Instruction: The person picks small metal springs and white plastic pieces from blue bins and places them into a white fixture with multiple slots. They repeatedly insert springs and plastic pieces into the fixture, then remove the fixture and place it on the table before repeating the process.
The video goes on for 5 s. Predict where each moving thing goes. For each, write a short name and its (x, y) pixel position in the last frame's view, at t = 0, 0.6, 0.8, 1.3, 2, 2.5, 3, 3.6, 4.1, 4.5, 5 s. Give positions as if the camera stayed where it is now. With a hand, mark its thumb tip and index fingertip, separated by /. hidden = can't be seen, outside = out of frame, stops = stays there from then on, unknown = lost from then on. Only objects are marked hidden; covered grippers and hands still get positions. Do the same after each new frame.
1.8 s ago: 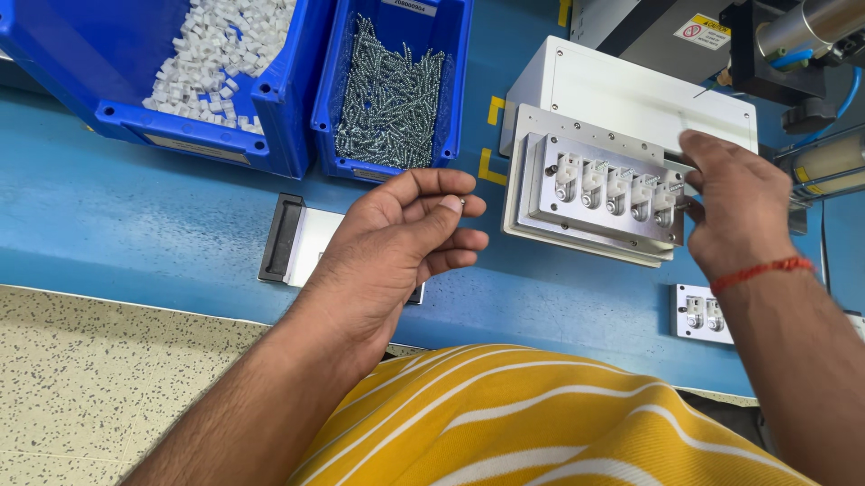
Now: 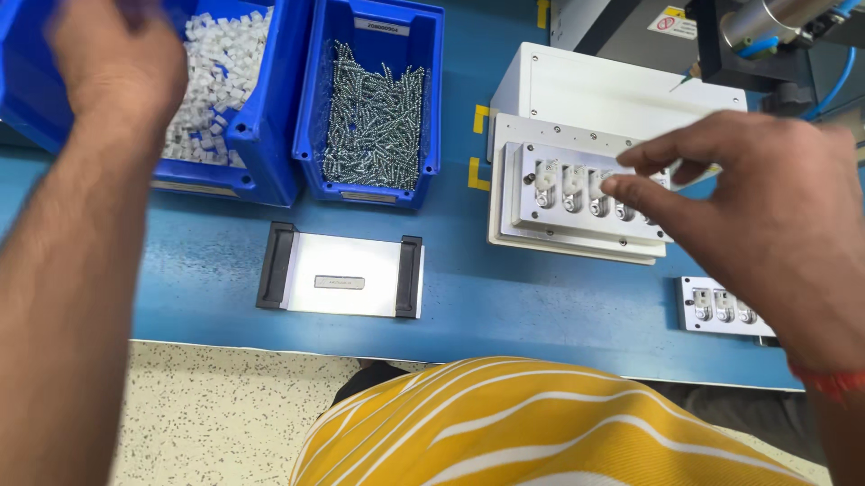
handful of small white plastic pieces: hidden hidden (182, 90) (125, 16) (555, 254) (507, 270) (485, 273) (471, 269) (485, 274) (496, 276) (482, 290)
left hand: (194, 45)/(189, 7) (240, 69)/(252, 85) (180, 38)/(218, 65) outside (582, 189)/(596, 246) (521, 227)/(540, 236) (506, 219)/(526, 241) (503, 221)/(521, 246) (521, 225)/(536, 251) (531, 227)/(545, 243) (513, 238)/(530, 255)
right hand: (615, 191)/(638, 163) (637, 237)/(649, 226) (648, 240)/(662, 228) (653, 223)/(643, 200) (662, 207)/(649, 187) (643, 168)/(637, 169) (626, 171)/(620, 172) (606, 180)/(580, 197) (600, 179)/(577, 200) (614, 176)/(588, 189) (622, 172)/(603, 186)

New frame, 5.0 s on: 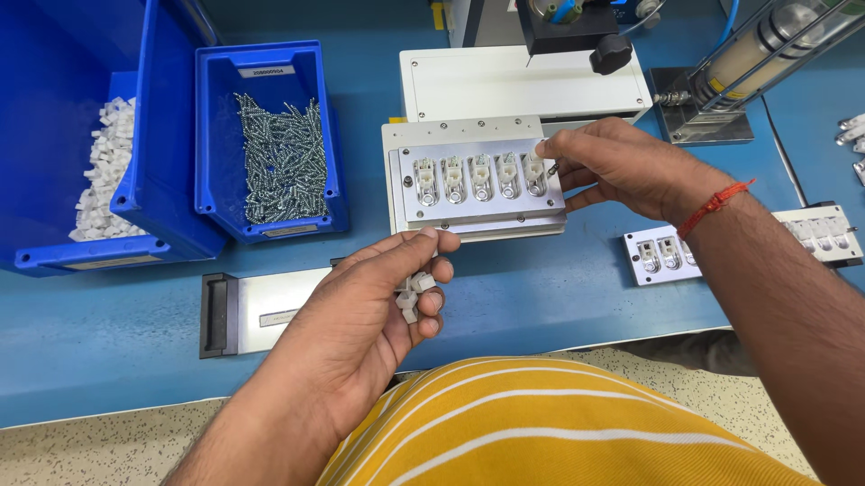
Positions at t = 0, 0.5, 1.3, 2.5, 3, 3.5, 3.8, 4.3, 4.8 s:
handful of small white plastic pieces: (414, 293) (413, 295) hidden (415, 274) (424, 265) (438, 251) (444, 247) (406, 268) (396, 276)
small white plastic piece: hidden hidden (518, 191) (520, 151) (519, 157) hidden hidden hidden hidden
small white plastic piece: hidden hidden hidden (430, 245) (444, 227) (464, 204) (494, 170) (497, 149) (493, 156)
left hand: (430, 237)/(455, 248) (430, 236)/(458, 248) (502, 178)/(498, 236) (415, 226)/(443, 239) (425, 211)/(453, 217) (443, 193)/(474, 197) (451, 189)/(481, 189) (395, 197)/(438, 216) (389, 212)/(428, 216)
right hand: (547, 146)/(542, 162) (543, 148)/(545, 165) (533, 210)/(504, 184) (528, 153)/(530, 148) (523, 160)/(523, 152) (472, 215)/(467, 187) (509, 184)/(499, 166) (507, 147)/(509, 144) (501, 153)/(504, 148)

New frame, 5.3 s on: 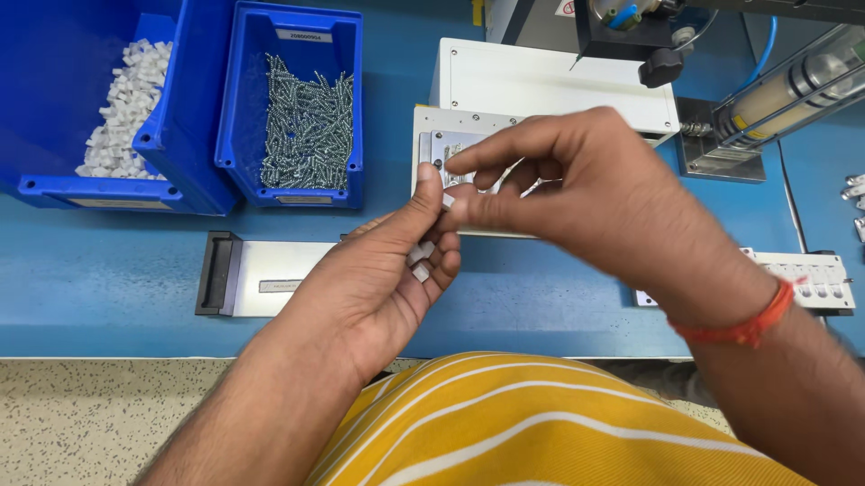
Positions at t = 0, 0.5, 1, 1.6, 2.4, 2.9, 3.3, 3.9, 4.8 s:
handful of small white plastic pieces: (423, 255) (430, 256) (422, 236) (400, 260) (402, 258) (393, 254) (408, 250) (402, 246) (84, 90)
small white plastic piece: (447, 201) (482, 188) (521, 140) (494, 148) (493, 154) (491, 159) (484, 158) hidden hidden
small white plastic piece: hidden hidden hidden hidden (408, 230) (401, 225) (416, 223) (410, 224) (479, 164)
left hand: (429, 171)/(458, 202) (464, 166)/(477, 199) (435, 185)/(463, 194) (403, 232)/(427, 229) (398, 216)/(427, 221) (392, 211)/(419, 216) (411, 208)/(442, 210) (399, 199)/(430, 197) outside
right hand: (473, 205)/(463, 170) (481, 199)/(482, 169) (524, 148)/(524, 137) (503, 150)/(503, 147) (502, 153)/(506, 150) (495, 160)/(499, 158) (491, 156)/(492, 147) (415, 252)/(415, 208) (481, 180)/(484, 161)

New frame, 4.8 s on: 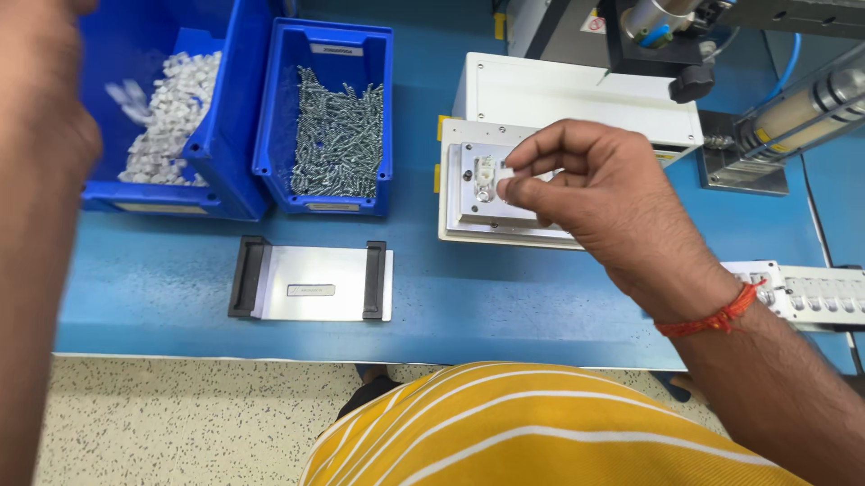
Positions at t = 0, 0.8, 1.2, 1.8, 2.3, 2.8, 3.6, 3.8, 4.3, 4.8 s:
white plastic and metal assembly: (485, 177) (485, 177) (485, 177) (482, 179) (480, 170) (502, 130) (473, 186) (462, 218) hidden hidden
white plastic and metal assembly: (510, 180) (510, 180) (510, 180) (510, 180) (525, 153) (692, 178) (656, 212) (650, 218) (635, 288) hidden
white plastic and metal assembly: (562, 185) (562, 185) (562, 185) (562, 185) (562, 185) (562, 185) (562, 185) (562, 185) (562, 185) (533, 176)
white plastic and metal assembly: (589, 187) (589, 187) (589, 187) (589, 187) (589, 187) (589, 187) (519, 286) (483, 346) (455, 347) (457, 341)
small white plastic piece: (504, 174) (482, 161) (481, 160) hidden hidden hidden hidden hidden hidden hidden
left hand: outside (470, 148)/(476, 132) (477, 155)/(484, 152) (473, 161)/(479, 155) (469, 187)/(462, 157) (441, 119)/(444, 107) (407, 145)/(422, 152) (395, 161)/(410, 178) (439, 343)/(418, 322) (442, 361)/(431, 322)
right hand: (506, 189)/(508, 170) (484, 178)/(492, 156) (483, 183)/(488, 162) (523, 194)/(535, 166) (514, 174)/(524, 140) (636, 172)/(618, 166) (528, 211)/(535, 169) (585, 214)/(583, 215) (576, 284)/(572, 295) (513, 180)/(511, 143)

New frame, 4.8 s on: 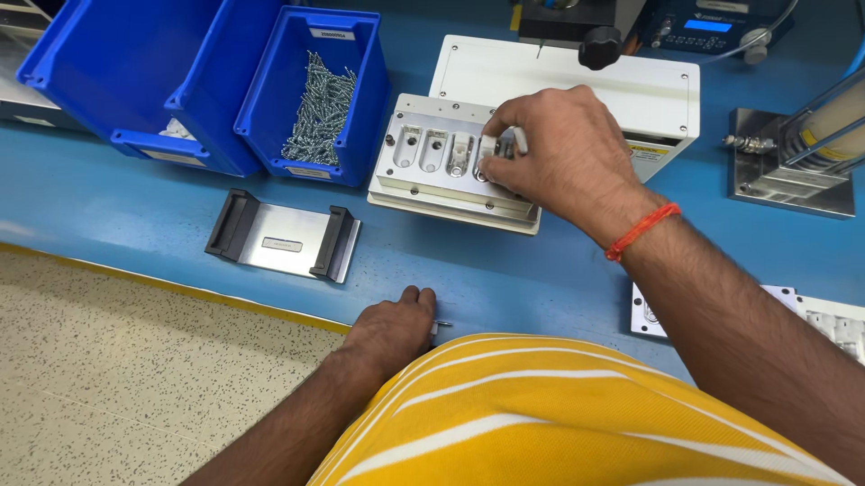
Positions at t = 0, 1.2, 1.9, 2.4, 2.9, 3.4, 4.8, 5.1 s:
white plastic and metal assembly: hidden (331, 201) (44, 199) hidden hidden hidden hidden hidden
white plastic and metal assembly: hidden (456, 38) (28, 204) hidden hidden hidden hidden hidden
white plastic and metal assembly: (459, 154) (372, 37) (12, 207) hidden hidden hidden hidden hidden
white plastic and metal assembly: (488, 157) hidden (32, 210) hidden hidden hidden hidden hidden
white plastic and metal assembly: (435, 327) (301, 224) (24, 204) hidden hidden hidden hidden hidden
left hand: (420, 344)/(419, 306) (276, 179)/(329, 174) outside/(40, 157) unknown
right hand: (488, 166)/(492, 129) (393, 87)/(394, 56) (269, 256)/(276, 209) (350, 324)/(368, 280) (567, 248)/(593, 132) (510, 227)/(524, 130) (490, 231)/(499, 138) (490, 228)/(499, 137)

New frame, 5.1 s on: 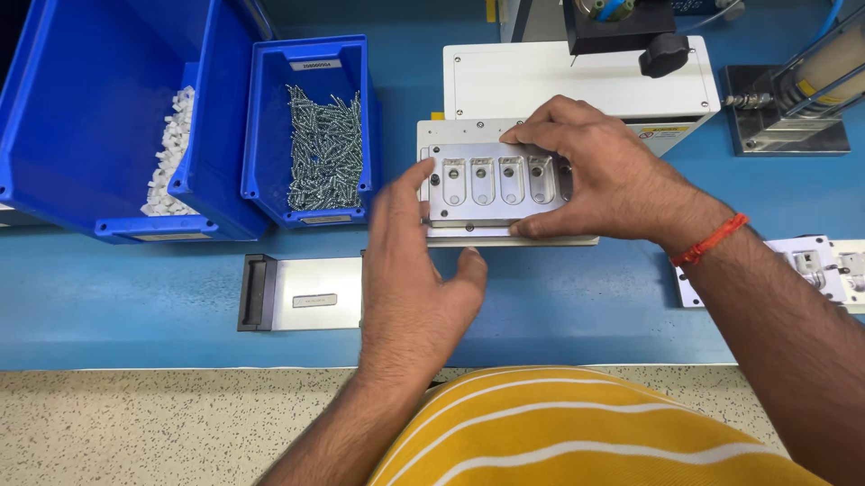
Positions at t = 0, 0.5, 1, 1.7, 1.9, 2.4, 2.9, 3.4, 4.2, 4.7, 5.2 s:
five-slot metal fixture plate: (511, 182) (543, 159) (856, 153) (811, 191) stops
five-slot metal fixture plate: (770, 270) (770, 270) (770, 270) (770, 270) (748, 272) (567, 175) (519, 176) stops
bunch of small metal springs: hidden hidden hidden hidden hidden hidden hidden hidden hidden (339, 131) (338, 154)
left hand: (465, 255)/(419, 174) (470, 233)/(404, 127) (416, 312)/(412, 264) (393, 311)/(391, 271) (396, 305)/(399, 263) (471, 279)/(389, 175) (489, 298)/(438, 187) (469, 312)/(437, 197) (348, 231)/(321, 180) (367, 177)/(351, 142) (347, 145)/(343, 142)
right hand: (523, 235)/(512, 140) (562, 230)/(552, 106) (760, 296)/(778, 202) (752, 288)/(718, 204) (760, 307)/(718, 234) (590, 238)/(584, 125) (525, 237)/(507, 131) (666, 81)/(673, 53) (660, 133)/(659, 125) (573, 328)/(605, 272) (577, 329)/(613, 270)

